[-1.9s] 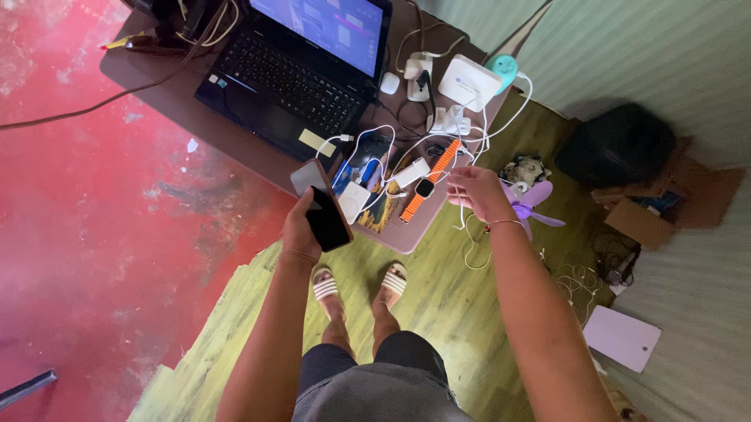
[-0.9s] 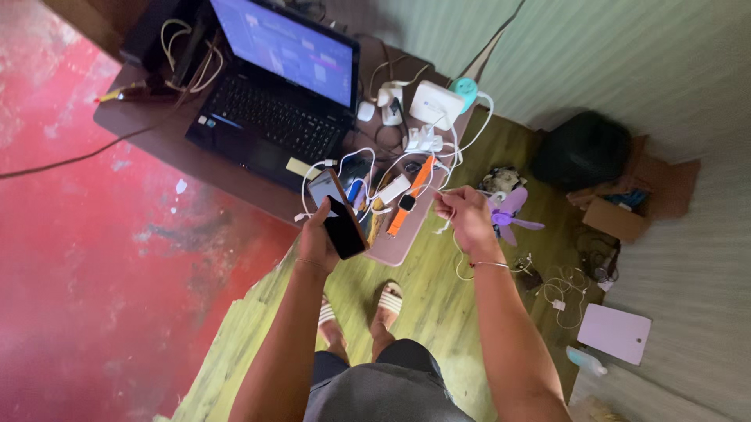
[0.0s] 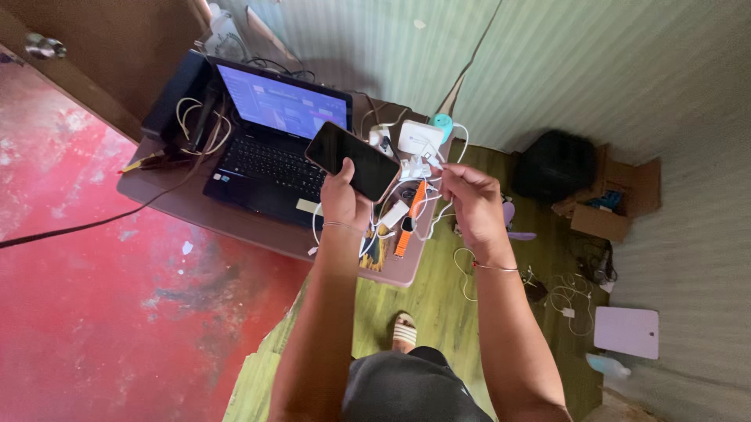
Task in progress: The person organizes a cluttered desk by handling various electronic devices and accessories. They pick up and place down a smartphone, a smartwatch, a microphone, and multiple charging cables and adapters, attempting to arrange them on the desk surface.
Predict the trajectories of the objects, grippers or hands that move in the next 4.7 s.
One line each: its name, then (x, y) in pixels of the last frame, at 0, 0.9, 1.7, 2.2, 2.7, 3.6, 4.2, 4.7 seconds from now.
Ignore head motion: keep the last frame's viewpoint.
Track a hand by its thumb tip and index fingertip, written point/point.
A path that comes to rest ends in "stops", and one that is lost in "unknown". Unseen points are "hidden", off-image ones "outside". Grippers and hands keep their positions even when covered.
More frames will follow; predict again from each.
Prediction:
black smartphone in a brown case: (352, 162) (335, 156) (339, 168) (343, 176) (343, 181) (352, 182) (345, 221) (342, 225)
thin white charging cable: (439, 168) (397, 173) (400, 188) (400, 193) (394, 198) (398, 205) (388, 245) (415, 245)
left hand: (346, 159)/(347, 150) (331, 160)/(332, 148) (342, 177)/(336, 161) (347, 185)/(339, 169) (344, 187)/(340, 176) (369, 198)/(355, 177) (364, 239)/(347, 220) (364, 239)/(351, 221)
right hand: (447, 177)/(440, 169) (403, 171)/(402, 180) (407, 183)/(401, 194) (408, 189)/(406, 205) (400, 203)/(403, 208) (400, 209)/(405, 211) (383, 250)/(391, 250) (410, 247)/(411, 246)

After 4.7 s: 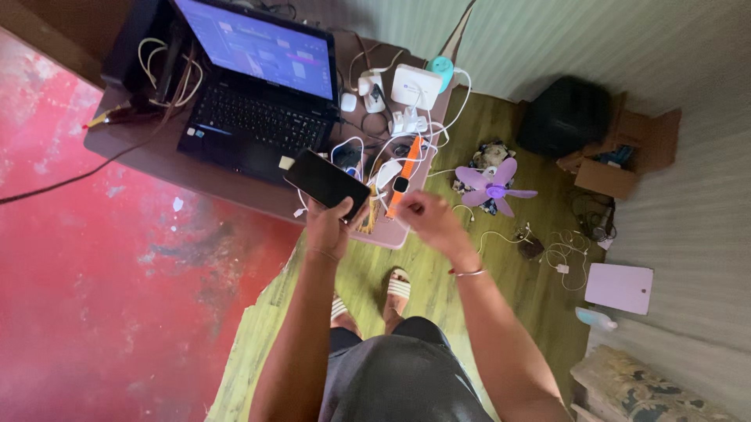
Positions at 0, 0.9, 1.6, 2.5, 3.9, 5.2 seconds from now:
black smartphone in a brown case: (326, 185) (292, 191) (271, 217) (250, 219) (294, 180) (243, 163)
thin white charging cable: (405, 206) (398, 197) (380, 205) (375, 200) hidden hidden
long white USB charging cable: hidden hidden hidden hidden (336, 157) (407, 135)
left hand: (350, 201)/(336, 181) (313, 209)/(296, 186) (291, 232)/(275, 208) (266, 235)/(251, 212) (284, 176)/(305, 167) (239, 158)/(251, 149)
right hand: (399, 209)/(401, 208) (398, 200)/(398, 196) (365, 219)/(366, 215) (354, 207)/(355, 201) (326, 175)/(340, 145) (433, 114)/(426, 111)

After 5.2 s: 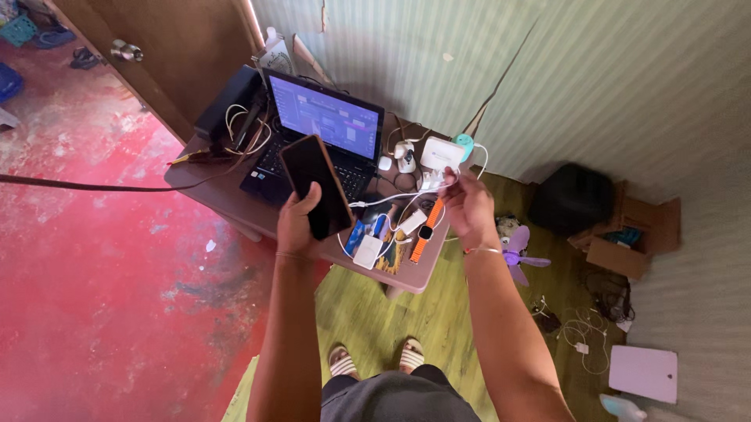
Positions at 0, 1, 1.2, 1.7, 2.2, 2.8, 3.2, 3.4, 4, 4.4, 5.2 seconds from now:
black smartphone in a brown case: (316, 186) (306, 194) (312, 191) (347, 185) (352, 185) (353, 186) (354, 191) (361, 184) (414, 207) (393, 242) (390, 273)
long white USB charging cable: (441, 188) (475, 179) (471, 169) (422, 207) (391, 220) (389, 232) (389, 237) (393, 258) (416, 285) (440, 262) (436, 286)
left hand: (315, 182)/(323, 178) (303, 189)/(308, 181) (309, 189)/(314, 180) (344, 189)/(347, 180) (349, 189)/(353, 184) (355, 192)/(353, 184) (360, 199)/(357, 189) (364, 189)/(367, 181) (409, 215)/(414, 211) (395, 247)/(394, 244) (389, 277)/(384, 272)
right hand: (464, 172)/(459, 170) (483, 182)/(471, 168) (476, 176)/(462, 170) (433, 192)/(429, 188) (401, 217)/(404, 207) (401, 222)/(405, 217) (398, 230)/(401, 225) (416, 215)/(411, 217) (465, 197)/(452, 198) (480, 219)/(470, 225) (430, 246)/(436, 249)

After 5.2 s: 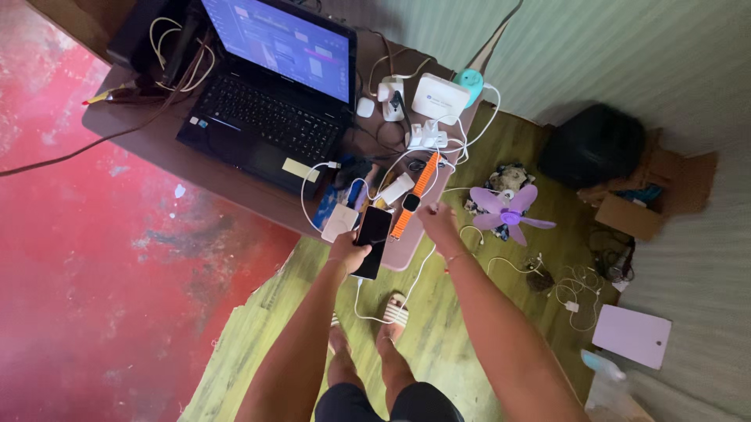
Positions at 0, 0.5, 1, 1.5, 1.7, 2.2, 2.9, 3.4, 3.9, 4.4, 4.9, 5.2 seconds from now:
black smartphone in a brown case: (371, 243) (364, 250) (374, 253) (380, 248) (380, 247) (385, 243) (392, 240) stops
long white USB charging cable: (421, 267) (414, 271) (414, 271) (414, 271) (414, 271) (414, 271) (456, 237) (440, 187) (421, 217) (436, 100) (432, 96) (434, 95)
left hand: (369, 248)/(365, 240) (363, 256)/(355, 251) (374, 258)/(365, 252) (377, 253)/(368, 246) (378, 253)/(369, 253) (378, 251)/(371, 252) (390, 175)/(388, 170) (413, 135)/(413, 108) (408, 131)/(406, 125) (412, 130)/(409, 129) (412, 131)/(408, 134) (410, 131)/(407, 112)
right hand: (418, 211)/(425, 213) (411, 210)/(428, 199) (419, 201)/(427, 191) (387, 243)/(398, 240) (386, 246)/(394, 237) (396, 236)/(398, 227) (434, 166)/(437, 163) (429, 139)/(432, 136) (430, 131)/(434, 130) (412, 129)/(425, 126) (421, 125)/(424, 134) (419, 126)/(426, 135)

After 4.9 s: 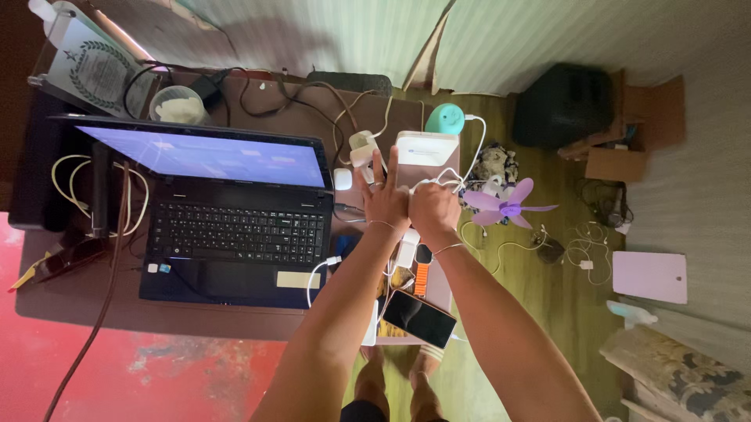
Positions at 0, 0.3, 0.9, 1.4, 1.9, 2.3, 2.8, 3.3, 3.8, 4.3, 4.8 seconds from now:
long white USB charging cable: (431, 182) (438, 190) (502, 308) (515, 339) (515, 350) (485, 311) (461, 288) (471, 344) (473, 343) (475, 341) (484, 244)
left hand: (408, 201)/(403, 204) (406, 203)/(397, 181) (428, 239)/(433, 233) (410, 247)/(406, 234) (415, 262)/(409, 251) (396, 257)/(392, 250) (387, 258)/(377, 239) (395, 259)/(383, 233) (391, 256)/(378, 229) (385, 267)/(372, 240) (386, 319)/(374, 289)
right hand: (417, 193)/(421, 199) (417, 201)/(427, 205) (453, 234)/(453, 229) (471, 244)/(465, 234) (464, 253)/(466, 244) (443, 231)/(443, 221) (418, 203)/(418, 201) (424, 196)/(425, 201) (421, 201)/(419, 201) (421, 218)/(420, 205) (434, 299)/(434, 286)

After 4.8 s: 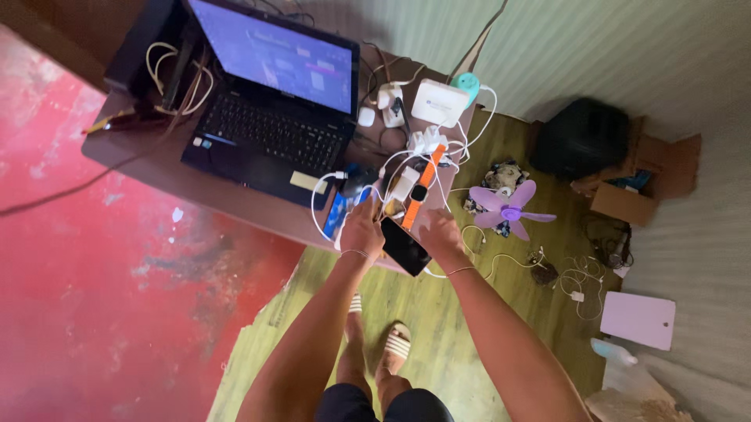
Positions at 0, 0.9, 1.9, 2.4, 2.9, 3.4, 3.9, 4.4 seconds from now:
black smartphone in a brown case: (404, 245) (402, 240) (418, 243) (415, 239) (421, 240) stops
left hand: (376, 225)/(370, 196) (377, 266)/(365, 238) (384, 261)/(372, 234) (386, 257)/(376, 231) (380, 256)/(374, 228) (333, 245)/(324, 215) (298, 236)/(275, 198) (296, 212)/(279, 179)
right hand: (421, 227)/(424, 216) (413, 263)/(419, 222) (441, 243)/(416, 223) (440, 249)/(421, 230) (439, 245)/(430, 219) (447, 234)/(445, 209) (422, 207)/(413, 189) (404, 175)/(392, 162)

